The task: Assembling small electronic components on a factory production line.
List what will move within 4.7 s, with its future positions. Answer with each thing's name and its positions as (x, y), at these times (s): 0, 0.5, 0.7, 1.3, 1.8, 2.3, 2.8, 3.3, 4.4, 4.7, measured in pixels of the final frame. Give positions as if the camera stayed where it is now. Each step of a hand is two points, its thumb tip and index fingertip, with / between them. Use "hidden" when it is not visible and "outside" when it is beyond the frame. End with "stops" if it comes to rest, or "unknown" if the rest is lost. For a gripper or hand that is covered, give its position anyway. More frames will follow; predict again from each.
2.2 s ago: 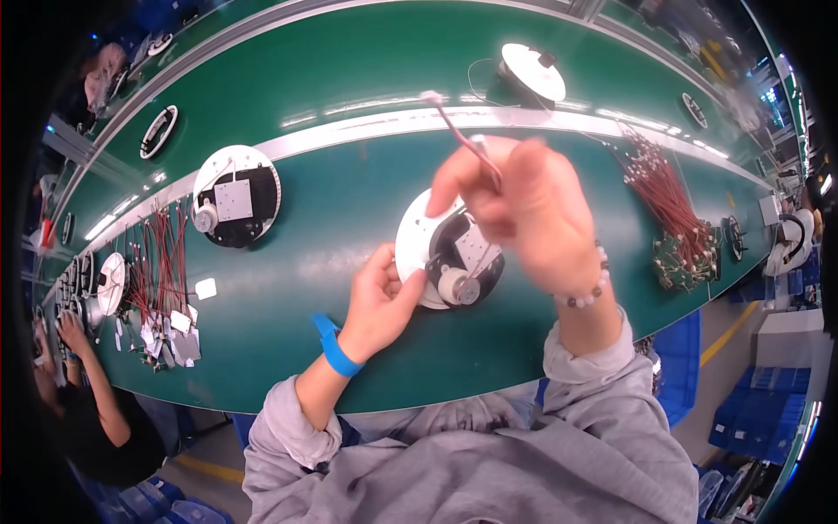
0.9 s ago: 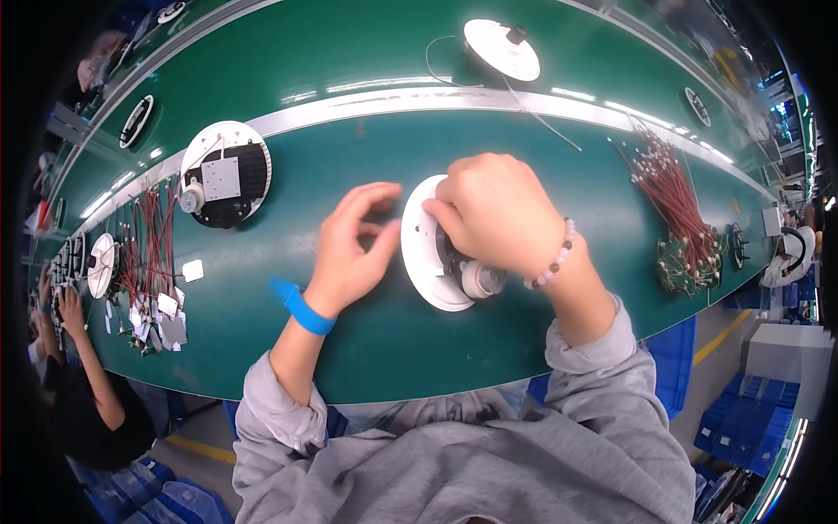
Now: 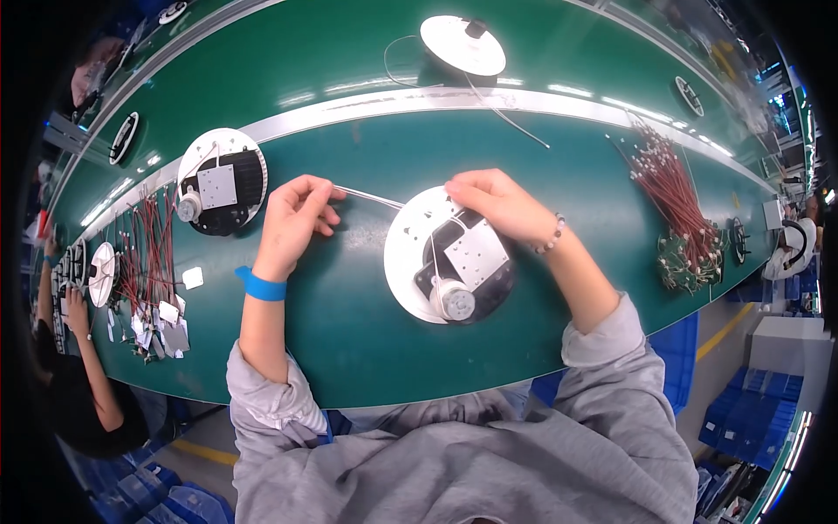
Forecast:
white round plate with black motor assembly: (448, 255) (445, 244) (363, 169) (305, 160) stops
white round plate with black motor assembly: (462, 48) (462, 48) (462, 48) (421, 41) (502, 252) (485, 266) (473, 293) stops
left hand: (329, 183)/(338, 193) (303, 165)/(311, 162) (250, 181)/(238, 157) (250, 181)/(220, 150) (430, 289)/(440, 225) (449, 300)/(458, 252) (380, 316)/(396, 257) (550, 131)/(553, 106) (444, 229)/(447, 204) (453, 228)/(459, 206)
right hand: (446, 186)/(454, 212) (445, 181)/(440, 196) (374, 113)/(371, 136) (412, 68)/(418, 61) (479, 181)/(482, 183) (543, 239)/(543, 201) (693, 228)/(611, 260) (744, 264)/(500, 277) (442, 244)/(475, 181) (443, 258)/(468, 185)

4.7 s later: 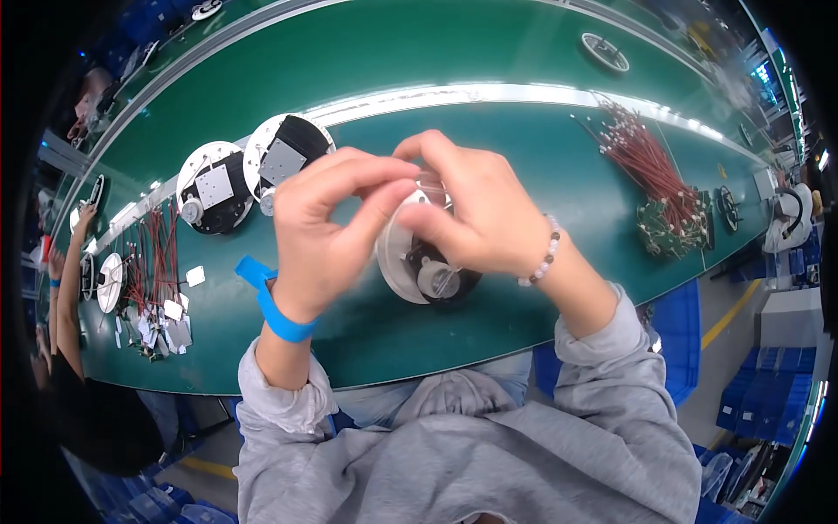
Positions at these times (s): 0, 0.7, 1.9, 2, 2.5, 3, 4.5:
white round plate with black motor assembly: (429, 246) (436, 241) (431, 260) (429, 262) (458, 273) (475, 268) (449, 279)
left hand: (405, 189)/(407, 169) (402, 211)/(404, 193) (421, 219)/(433, 201) (420, 223)/(431, 212) (379, 221)/(383, 217) (156, 253)/(155, 255) (140, 241)/(135, 220)
right hand: (397, 213)/(419, 156) (465, 206)/(463, 204) (437, 220)/(451, 218) (434, 225)/(444, 218) (501, 172)/(472, 221) (500, 201)/(505, 223) (645, 175)/(644, 173)

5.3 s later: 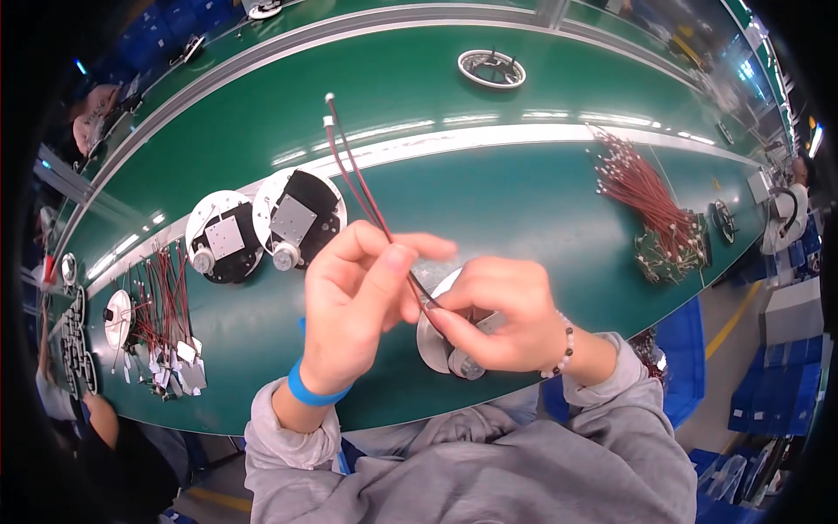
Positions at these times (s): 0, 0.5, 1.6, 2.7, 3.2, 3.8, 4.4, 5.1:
red-black wire with white square pad: (382, 229) (483, 376) (588, 324) (493, 307) (488, 323) (501, 301) (487, 300) (476, 304)
red-black wire with small green circuit board: (376, 229) hidden (594, 332) (484, 300) (499, 338) (510, 307) stops
left hand: (395, 247)/(392, 264) (497, 346)/(508, 322) (448, 257)/(453, 281) (424, 274)/(425, 252) (436, 315)/(451, 293) (435, 284)/(452, 279) (430, 290)/(454, 292) (434, 303)/(449, 300)
right hand: (445, 317)/(451, 314) (572, 234)/(503, 295) (742, 267)/(733, 272) (462, 320)/(473, 277) (470, 310)/(473, 288) (466, 306)/(478, 275) (470, 307)/(478, 290) (505, 306)/(496, 311)

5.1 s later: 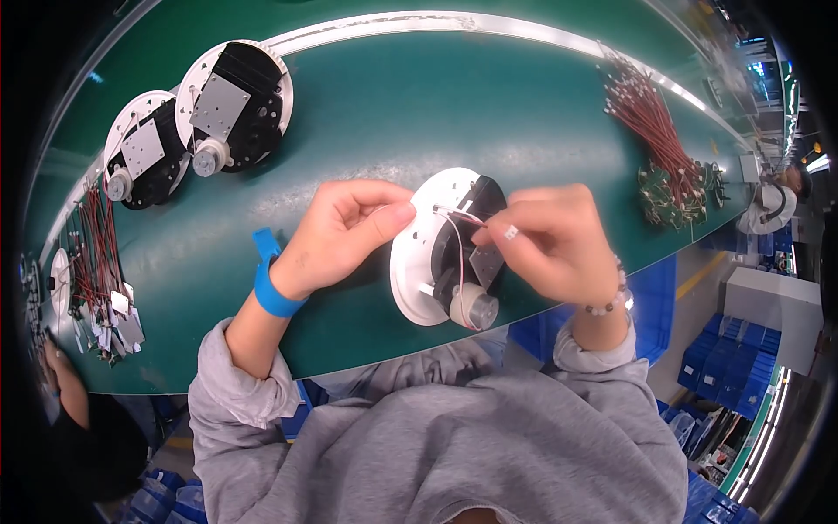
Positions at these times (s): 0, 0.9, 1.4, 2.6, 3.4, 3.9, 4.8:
white round plate with black motor assembly: (449, 248) (449, 250) (450, 245) (441, 246) (446, 251) (439, 256) (435, 262)
red-black wire with white square pad: (467, 219) (459, 205) (447, 206) hidden hidden hidden (295, 233)
red-black wire with small green circuit board: (513, 233) (490, 192) (448, 178) (441, 212) hidden hidden (295, 239)
left hand: (408, 214)/(427, 210) (418, 211)/(436, 206) (406, 195)/(429, 207) (410, 216)/(419, 184) (418, 222)/(427, 186) (405, 222)/(420, 198) (198, 247)/(194, 247)
right hand: (507, 225)/(493, 231) (486, 209)/(500, 214) (458, 199)/(466, 193) (476, 221)/(478, 213) (484, 234)/(449, 219) (459, 223)/(450, 219) (459, 201)/(431, 196)

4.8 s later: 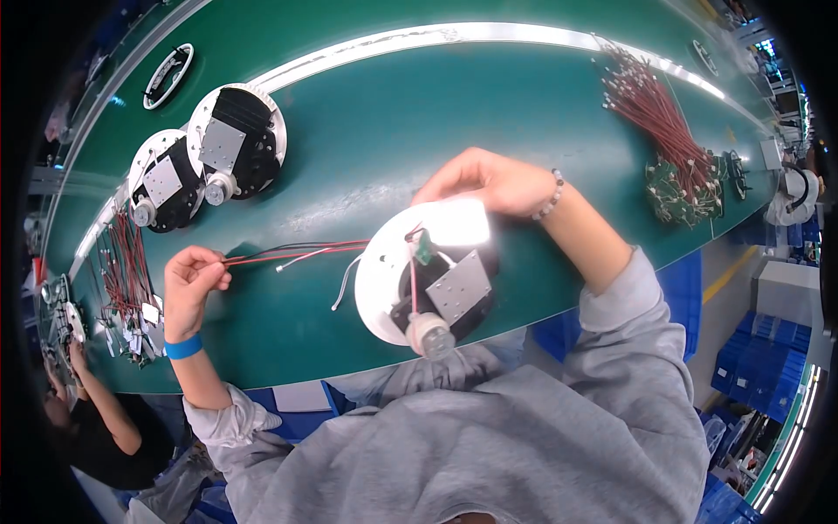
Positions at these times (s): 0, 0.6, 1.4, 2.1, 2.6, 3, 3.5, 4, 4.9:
white round plate with black motor assembly: (427, 272) (448, 284) (77, 310) (88, 293) stops
red-black wire with white square pad: (308, 249) (448, 215) hidden hidden hidden hidden hidden hidden hidden
red-black wire with small green circuit board: (308, 254) (280, 296) hidden hidden hidden hidden hidden hidden hidden
red-black wire with white square pad: hidden hidden hidden hidden hidden hidden (214, 200) (215, 199) (429, 188)
red-black wire with small green circuit board: hidden hidden hidden hidden hidden hidden hidden (760, 154) (425, 178)
left hand: (219, 263)/(215, 263) (416, 227)/(417, 191) (74, 306)/(72, 310) (101, 277)/(94, 282) (121, 292)/(128, 308) unknown
right hand: (446, 213)/(420, 210) (451, 216)/(433, 203) (428, 222)/(422, 226) (439, 221)/(441, 230) (433, 240)/(433, 245) (561, 162)/(558, 158) (671, 136)/(670, 136) (758, 151)/(762, 152) (436, 143)/(393, 163)

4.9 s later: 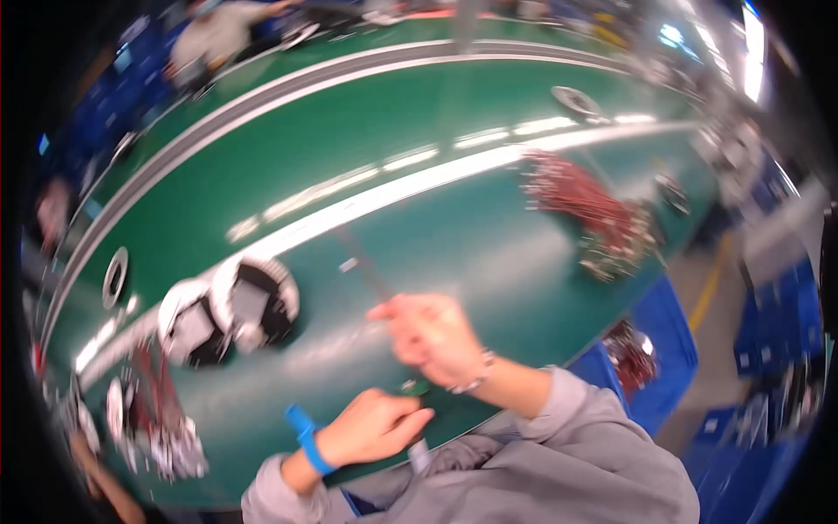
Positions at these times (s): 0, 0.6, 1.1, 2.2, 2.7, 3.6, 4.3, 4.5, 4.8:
white round plate with black motor assembly: (255, 303) (275, 308) (366, 327) (366, 327) (366, 330) (367, 326) (377, 332) stops
red-black wire with white square pad: (399, 327) (406, 331) (401, 305) (376, 316) (372, 346) (365, 356) (395, 370) stops
red-black wire with small green circuit board: (395, 321) (385, 305) (388, 303) (370, 322) (365, 350) (369, 386) (399, 320) (387, 359) (386, 356)
left hand: (428, 417)/(409, 427) (251, 277)/(238, 268) (347, 297)/(338, 284) (289, 321)/(310, 302) (327, 351)/(344, 340) (337, 352)/(350, 345) (337, 352)/(361, 356) stops
right hand: (396, 297)/(372, 314) (384, 291)/(375, 312) (388, 295)/(382, 312) (375, 325)/(372, 317) (379, 350)/(381, 344) (385, 359)/(384, 360) (392, 330)/(420, 331) (401, 352)/(412, 353) (404, 350)/(408, 349)

